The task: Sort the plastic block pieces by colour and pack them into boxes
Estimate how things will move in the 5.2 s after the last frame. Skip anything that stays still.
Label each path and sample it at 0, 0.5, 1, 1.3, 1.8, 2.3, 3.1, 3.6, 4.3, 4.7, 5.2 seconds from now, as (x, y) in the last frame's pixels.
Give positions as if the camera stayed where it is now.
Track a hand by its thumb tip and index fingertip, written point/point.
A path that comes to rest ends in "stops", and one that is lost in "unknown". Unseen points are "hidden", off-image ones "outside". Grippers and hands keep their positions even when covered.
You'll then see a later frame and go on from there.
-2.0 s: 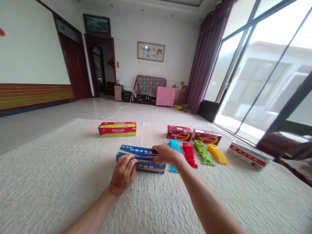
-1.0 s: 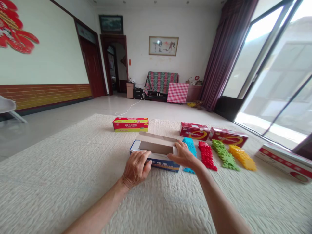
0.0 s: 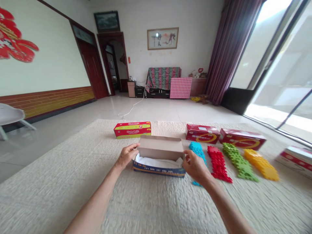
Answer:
blue triangular block pieces: (197, 182) (197, 182) (197, 182) (204, 182) (208, 198) stops
blue window-grid block piece: hidden hidden hidden hidden (201, 172) (202, 171) (147, 161) stops
blue block piece with square hole: hidden hidden hidden hidden hidden hidden hidden hidden (202, 173) (203, 150) (164, 162)
right hand: (186, 160)/(183, 153) (194, 159)/(189, 155) (205, 181)/(200, 172) (207, 182)/(204, 179) (206, 170)/(201, 165) (214, 172)/(212, 172) (153, 158)/(152, 160) (164, 147)/(168, 151) (200, 166)/(200, 167) (201, 145)/(203, 143) (164, 156)/(165, 158)

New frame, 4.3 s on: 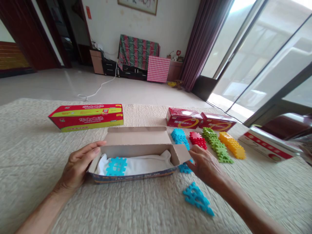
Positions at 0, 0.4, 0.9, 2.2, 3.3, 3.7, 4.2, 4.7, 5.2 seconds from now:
blue block piece with square hole: (186, 165) (193, 141) (140, 162) (138, 164) stops
blue block piece with round hole: hidden hidden hidden (192, 158) (158, 154) (157, 162) stops
blue window-grid block piece: hidden hidden hidden hidden hidden hidden hidden (185, 158) (180, 172)
right hand: (186, 159)/(185, 160) (194, 136)/(194, 133) (141, 155)/(143, 157) (192, 157)/(190, 156) (160, 155)/(156, 157) (158, 161)/(160, 166) (190, 149)/(187, 150) (187, 157)/(184, 154) (184, 174)/(181, 166)

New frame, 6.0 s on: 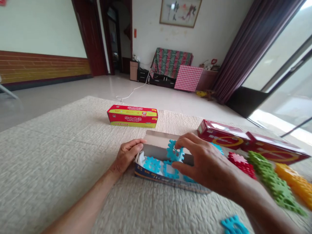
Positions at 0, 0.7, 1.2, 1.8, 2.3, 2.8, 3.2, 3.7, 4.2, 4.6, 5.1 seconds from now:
blue cardboard box: (172, 167) (174, 166) (172, 167) (172, 165) (172, 165) (169, 166) (168, 166) (171, 165) (172, 166) (168, 168) (165, 165)
blue window-grid block piece: (175, 151) (159, 166) (159, 166) (157, 165) (153, 164) stops
solid blue square block piece: hidden hidden hidden hidden hidden (222, 171) (222, 173) (205, 159) (171, 170) stops
right hand: (173, 162)/(173, 151) (213, 167)/(221, 171) (194, 162)/(193, 167) (167, 162)/(165, 170) (203, 147)/(198, 153) (228, 182)/(221, 166) (226, 181)/(221, 167) (218, 169)/(212, 150) (196, 165)/(191, 154) (238, 164)/(233, 163) (222, 180)/(223, 170)

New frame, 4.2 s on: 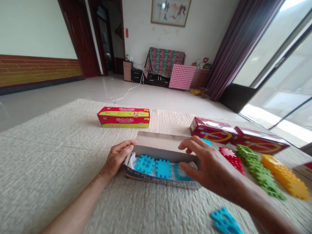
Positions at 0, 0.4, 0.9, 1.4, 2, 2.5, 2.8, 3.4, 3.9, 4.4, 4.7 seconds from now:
blue block piece with round hole: hidden hidden (213, 165) (215, 176) (189, 162) (181, 172) (179, 173) (181, 173) (181, 173) (181, 173) hidden
blue block piece with square hole: hidden hidden hidden hidden hidden hidden hidden (215, 154) (213, 157) (188, 164) (183, 172)
right hand: (185, 162)/(180, 152) (226, 159)/(222, 158) (213, 175)/(214, 165) (212, 183)/(211, 175) (195, 173)/(191, 155) (190, 167)/(195, 181) (189, 171)/(197, 186) (217, 150)/(212, 151) (216, 155)/(213, 154) (192, 159)/(191, 159) (189, 163)/(188, 163)

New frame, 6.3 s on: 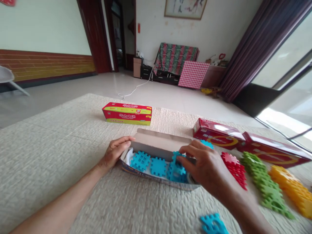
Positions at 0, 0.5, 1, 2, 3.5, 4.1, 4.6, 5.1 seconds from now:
blue block piece with arched hole: (179, 161) (159, 167) (159, 167) (159, 167) (159, 167) hidden hidden hidden
blue block piece with square hole: hidden hidden (207, 152) (144, 157) (140, 161) stops
solid blue square block piece: hidden hidden hidden hidden (205, 138) (160, 167) stops
right hand: (180, 155)/(178, 155) (185, 147)/(184, 147) (214, 153)/(209, 149) (143, 150)/(144, 152) (203, 145)/(201, 135) (178, 156)/(175, 147) (209, 154)/(200, 145) (207, 150)/(203, 145)

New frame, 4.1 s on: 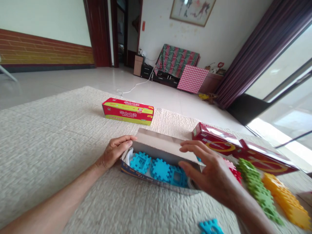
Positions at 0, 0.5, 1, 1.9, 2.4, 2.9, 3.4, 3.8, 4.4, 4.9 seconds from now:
blue block piece with square hole: hidden (203, 154) (205, 153) (177, 176) (177, 176) (177, 176) (177, 176) (177, 176) (177, 176) hidden
blue window-grid block piece: hidden hidden hidden hidden (202, 155) (207, 147) (146, 156) (142, 161) stops
solid blue square block piece: hidden hidden hidden hidden hidden (202, 155) (202, 155) (202, 155) (202, 155) (172, 161)
right hand: (183, 161)/(180, 151) (208, 159)/(200, 149) (207, 155)/(203, 149) (199, 169)/(196, 172) (210, 161)/(200, 151) (207, 151)/(206, 145) (145, 167)/(143, 153) (215, 147)/(210, 140) (209, 160)/(201, 152) (177, 174)/(171, 157)

